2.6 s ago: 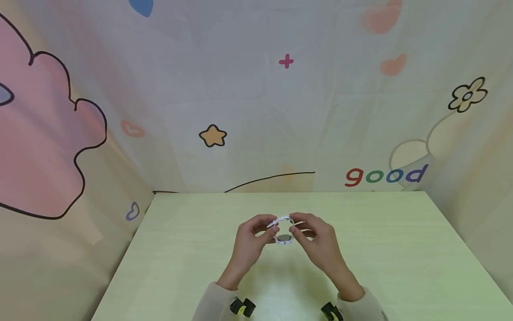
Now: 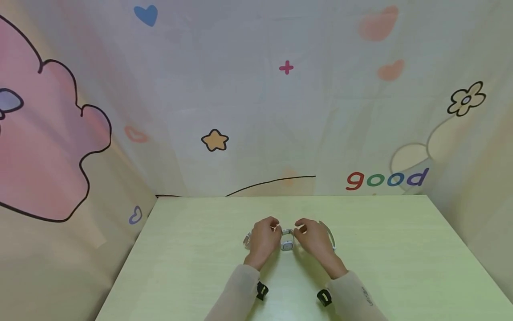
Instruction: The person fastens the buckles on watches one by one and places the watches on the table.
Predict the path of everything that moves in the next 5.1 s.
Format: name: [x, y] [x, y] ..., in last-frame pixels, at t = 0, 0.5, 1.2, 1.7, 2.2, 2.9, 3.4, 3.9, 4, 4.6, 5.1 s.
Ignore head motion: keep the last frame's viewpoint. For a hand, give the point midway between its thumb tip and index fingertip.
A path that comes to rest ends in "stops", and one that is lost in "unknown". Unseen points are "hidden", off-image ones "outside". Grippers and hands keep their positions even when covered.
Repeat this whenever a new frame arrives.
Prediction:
white strap watch: [331, 243] [331, 243] [331, 243] [331, 243] [327, 245] [326, 235] [319, 229] [309, 228] [308, 228] [299, 227] [299, 230]
left hand: [281, 221] [290, 215] [313, 220] [315, 231] [313, 233] [312, 213] [305, 205] [295, 201] [293, 200] [285, 200] [288, 205]
right hand: [295, 223] [310, 217] [327, 218] [329, 225] [333, 228] [330, 216] [324, 210] [315, 208] [313, 209] [305, 216] [303, 216]

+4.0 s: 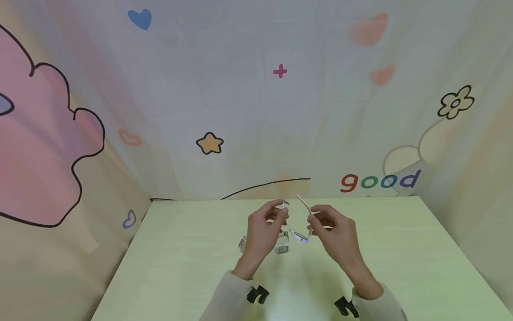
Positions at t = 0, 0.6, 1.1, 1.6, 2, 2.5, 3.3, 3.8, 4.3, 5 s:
white strap watch: [300, 230] [291, 230] [291, 233] [286, 235] [284, 236] [286, 237] [283, 237] [282, 236] [284, 238] [286, 231]
left hand: [288, 202] [279, 203] [283, 207] [280, 208] [282, 212] [287, 216] [288, 217] [288, 221] [289, 225] [294, 228]
right hand: [308, 211] [299, 218] [298, 218] [292, 221] [290, 224] [291, 225] [290, 229] [288, 229] [290, 229] [293, 225]

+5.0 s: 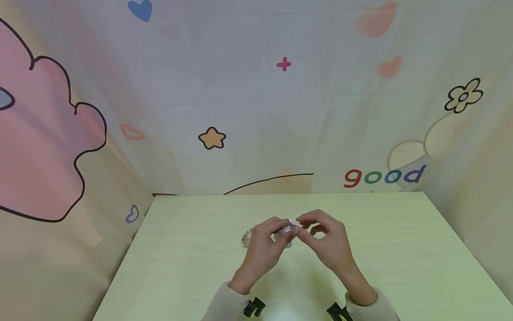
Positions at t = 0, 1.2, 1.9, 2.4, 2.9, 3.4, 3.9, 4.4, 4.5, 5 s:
white strap watch: [291, 227] [295, 228] [288, 233] [283, 239] [284, 238] [290, 242] [292, 239] [288, 240] [288, 240] [285, 237]

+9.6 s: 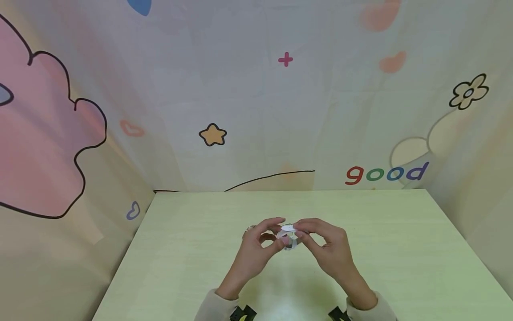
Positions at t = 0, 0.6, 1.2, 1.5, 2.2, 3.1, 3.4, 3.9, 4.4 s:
white strap watch: [289, 235] [292, 238] [290, 239] [289, 238] [289, 236] [291, 240] [293, 241] [291, 237] [300, 233]
right hand: [296, 227] [299, 226] [293, 231] [294, 230] [296, 228] [297, 227] [297, 228] [299, 225] [308, 223]

